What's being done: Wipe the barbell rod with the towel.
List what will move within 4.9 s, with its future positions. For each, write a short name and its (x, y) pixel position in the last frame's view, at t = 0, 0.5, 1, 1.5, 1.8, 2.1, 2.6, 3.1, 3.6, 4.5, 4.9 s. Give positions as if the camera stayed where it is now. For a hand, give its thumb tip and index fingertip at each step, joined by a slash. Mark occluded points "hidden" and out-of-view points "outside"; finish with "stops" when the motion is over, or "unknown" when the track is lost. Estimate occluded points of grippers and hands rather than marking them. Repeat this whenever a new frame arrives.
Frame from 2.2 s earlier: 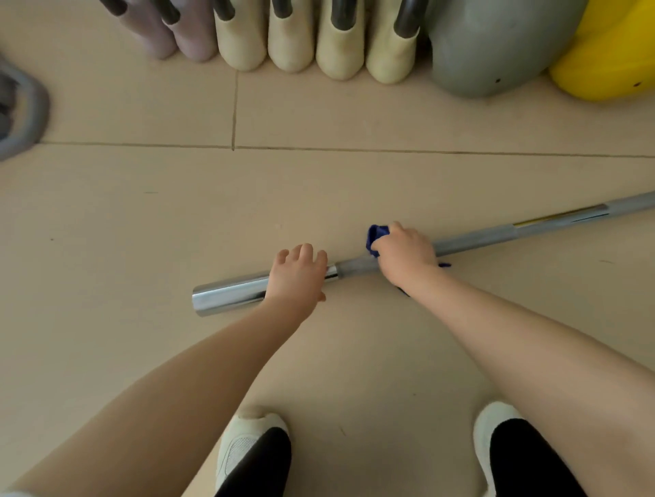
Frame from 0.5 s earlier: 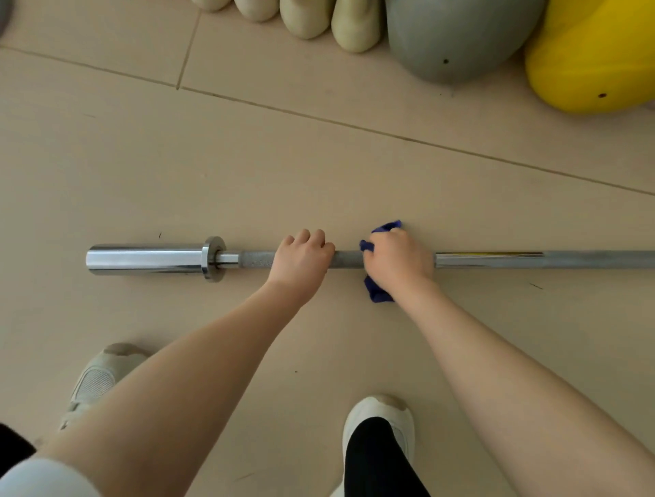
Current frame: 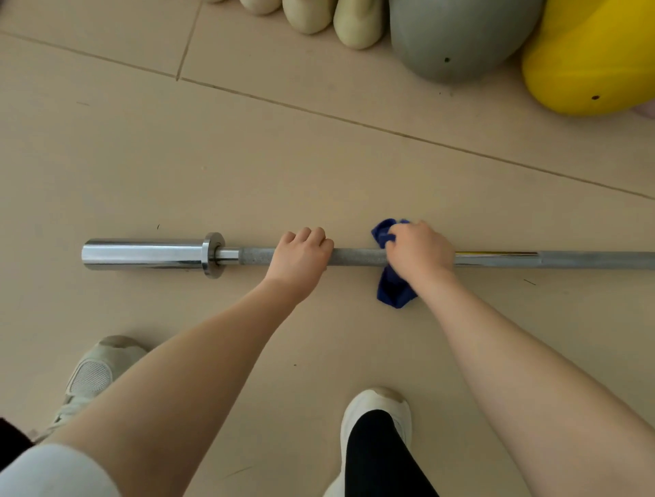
blue towel: (392, 268) (274, 243) (281, 270) (312, 268) (303, 256) (389, 268) (428, 272) (406, 231) (367, 285) (295, 231) (307, 265)
steel barbell rod: (489, 258) (487, 260) (481, 259) (484, 260) (487, 260) (487, 262) (500, 261) (489, 258) (485, 262) (477, 247) (478, 246)
left hand: (311, 279)/(315, 258) (205, 278)/(211, 266) (208, 288)/(215, 275) (216, 251)/(224, 244) (241, 264)/(255, 246) (287, 263)/(298, 239) (268, 289)/(281, 270) (260, 265)/(259, 233) (229, 279)/(237, 228) (202, 272)/(218, 238) (197, 282)/(219, 235)
right hand: (395, 234)/(395, 236) (270, 252)/(275, 247) (269, 243)/(274, 242) (314, 240)/(318, 240) (299, 245)/(304, 242) (400, 249)/(406, 249) (440, 248)/(441, 248) (396, 248)/(399, 242) (310, 264)/(311, 251) (296, 248)/(303, 230) (320, 245)/(323, 229)

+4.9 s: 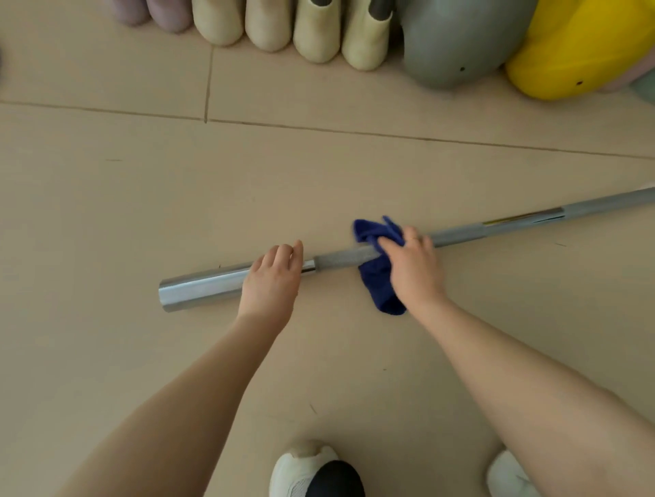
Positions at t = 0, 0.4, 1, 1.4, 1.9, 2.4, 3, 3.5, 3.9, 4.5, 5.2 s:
blue towel: (378, 271) (383, 270) (452, 261) (455, 235) (519, 246) outside (654, 188) (634, 158) (578, 193) (591, 186) (601, 181)
steel barbell rod: (523, 220) (525, 221) (523, 222) (514, 220) (491, 221) stops
left hand: (276, 312)/(287, 261) (279, 309)/(298, 265) (381, 265)/(400, 231) (383, 270)/(401, 231) (432, 238)/(438, 215) outside/(633, 201) outside (647, 156)/(628, 172) (553, 208)/(539, 202) stops
right hand: (390, 249)/(384, 235) (393, 259)/(384, 241) (481, 247)/(471, 222) (470, 253)/(455, 224) (538, 216)/(526, 208) outside/(646, 195) outside/(654, 166) (637, 177)/(633, 140) (573, 206)/(564, 194) (597, 210)/(592, 190) (604, 193)/(593, 184)

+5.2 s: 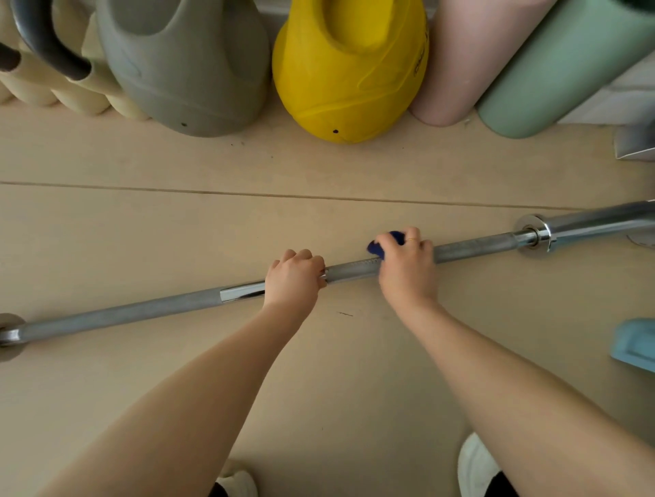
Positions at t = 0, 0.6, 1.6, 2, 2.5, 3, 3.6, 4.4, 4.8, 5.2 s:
blue towel: (386, 242) (373, 260) (467, 228) (464, 227) (474, 226) (416, 236) (358, 258) (350, 248) (354, 249) (384, 247)
left hand: (321, 270)/(318, 265) (317, 273)/(319, 262) (404, 261)/(401, 247) (404, 259)/(401, 248) (397, 262)/(392, 243) (325, 280)/(320, 256) (309, 278)/(306, 274) (310, 278)/(305, 273) (310, 272)/(307, 268) (308, 270)/(303, 269)
right hand: (389, 257)/(379, 245) (387, 269)/(369, 255) (485, 252)/(473, 239) (480, 249)/(468, 233) (488, 242)/(478, 223) (433, 246)/(423, 232) (356, 285)/(357, 278) (359, 262)/(352, 241) (369, 265)/(356, 241) (400, 265)/(389, 238)

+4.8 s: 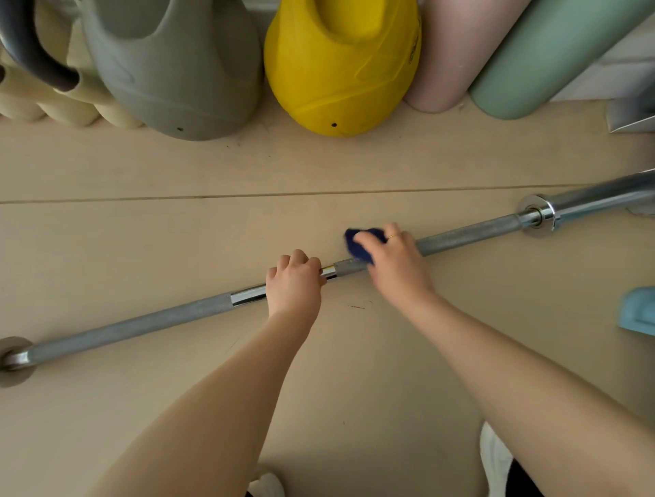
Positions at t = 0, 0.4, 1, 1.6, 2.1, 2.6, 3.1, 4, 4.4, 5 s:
blue towel: (361, 242) (391, 237) (492, 232) (482, 254) (478, 244) (411, 255) (366, 260) (354, 237) (372, 228) (423, 203)
steel barbell rod: (278, 286) (280, 288) (289, 312) (291, 337) (287, 323) (286, 316) (286, 309) (279, 276) (276, 272) (278, 260)
left hand: (319, 268)/(315, 264) (317, 266)/(311, 266) (387, 274)/(389, 259) (398, 300)/(395, 283) (385, 282)/(380, 270) (331, 304)/(319, 278) (328, 295)/(320, 272) (319, 306)/(316, 284) (307, 295)/(315, 276) (366, 256)/(367, 230)
right hand: (377, 256)/(362, 234) (409, 254)/(395, 228) (502, 248)/(494, 222) (497, 269)/(481, 244) (490, 262)/(481, 234) (422, 273)/(413, 246) (378, 277)/(372, 245) (366, 265)/(356, 228) (387, 251)/(375, 227) (441, 224)/(426, 203)

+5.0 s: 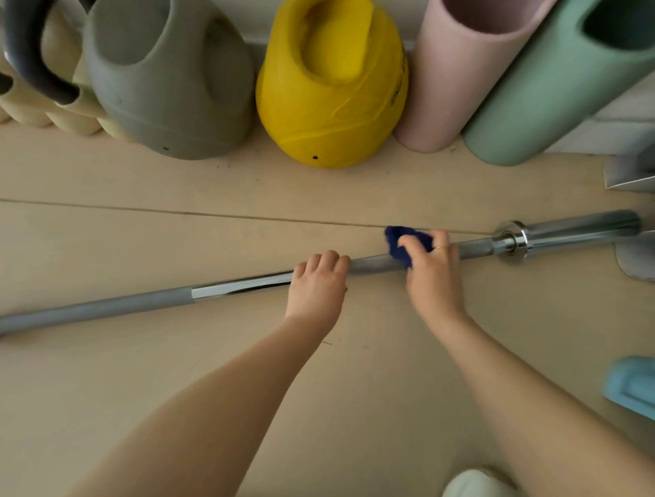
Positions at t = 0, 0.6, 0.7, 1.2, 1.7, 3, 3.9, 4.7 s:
blue towel: (401, 242) (474, 219) (442, 223) (423, 225) (407, 223) (473, 219) (442, 227) (292, 236)
steel barbell rod: (246, 285) (244, 272) (245, 268) (245, 266) (243, 264) (244, 268) (240, 267) (238, 254)
left hand: (337, 290)/(341, 263) (319, 283)/(335, 263) (320, 284)/(336, 261) (316, 285)/(334, 260) (326, 255)/(340, 231) (296, 277)/(302, 264) (291, 284)/(291, 265) (248, 275)/(256, 222)
right hand: (418, 265)/(404, 243) (486, 244)/(482, 218) (455, 248)/(443, 225) (442, 247)/(425, 227) (425, 248)/(416, 223) (482, 245)/(486, 218) (450, 253)/(449, 227) (303, 267)/(293, 244)

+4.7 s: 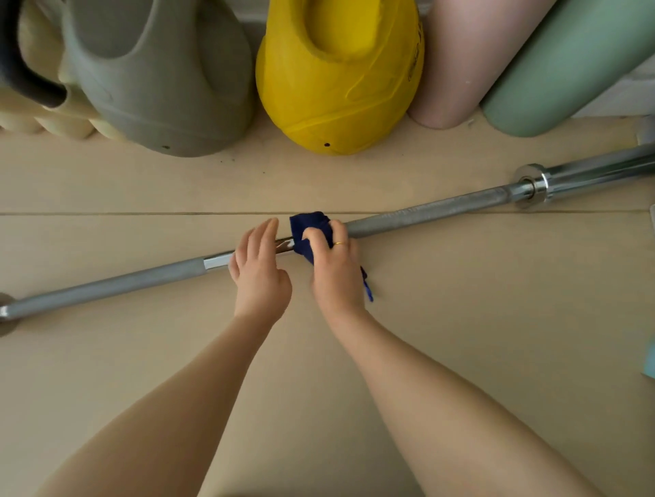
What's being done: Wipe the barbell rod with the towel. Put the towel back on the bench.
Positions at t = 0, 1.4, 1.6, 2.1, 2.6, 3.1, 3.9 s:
blue towel: (309, 231) (340, 385) (408, 430) outside outside outside outside
left hand: (266, 274)/(270, 219) (300, 361)/(305, 317) (303, 352)/(300, 362) outside/(455, 494) (502, 406)/(505, 425) (560, 437)/(570, 442) outside
right hand: (322, 262)/(310, 239) (356, 312)/(342, 319) (429, 351)/(403, 362) outside outside outside outside

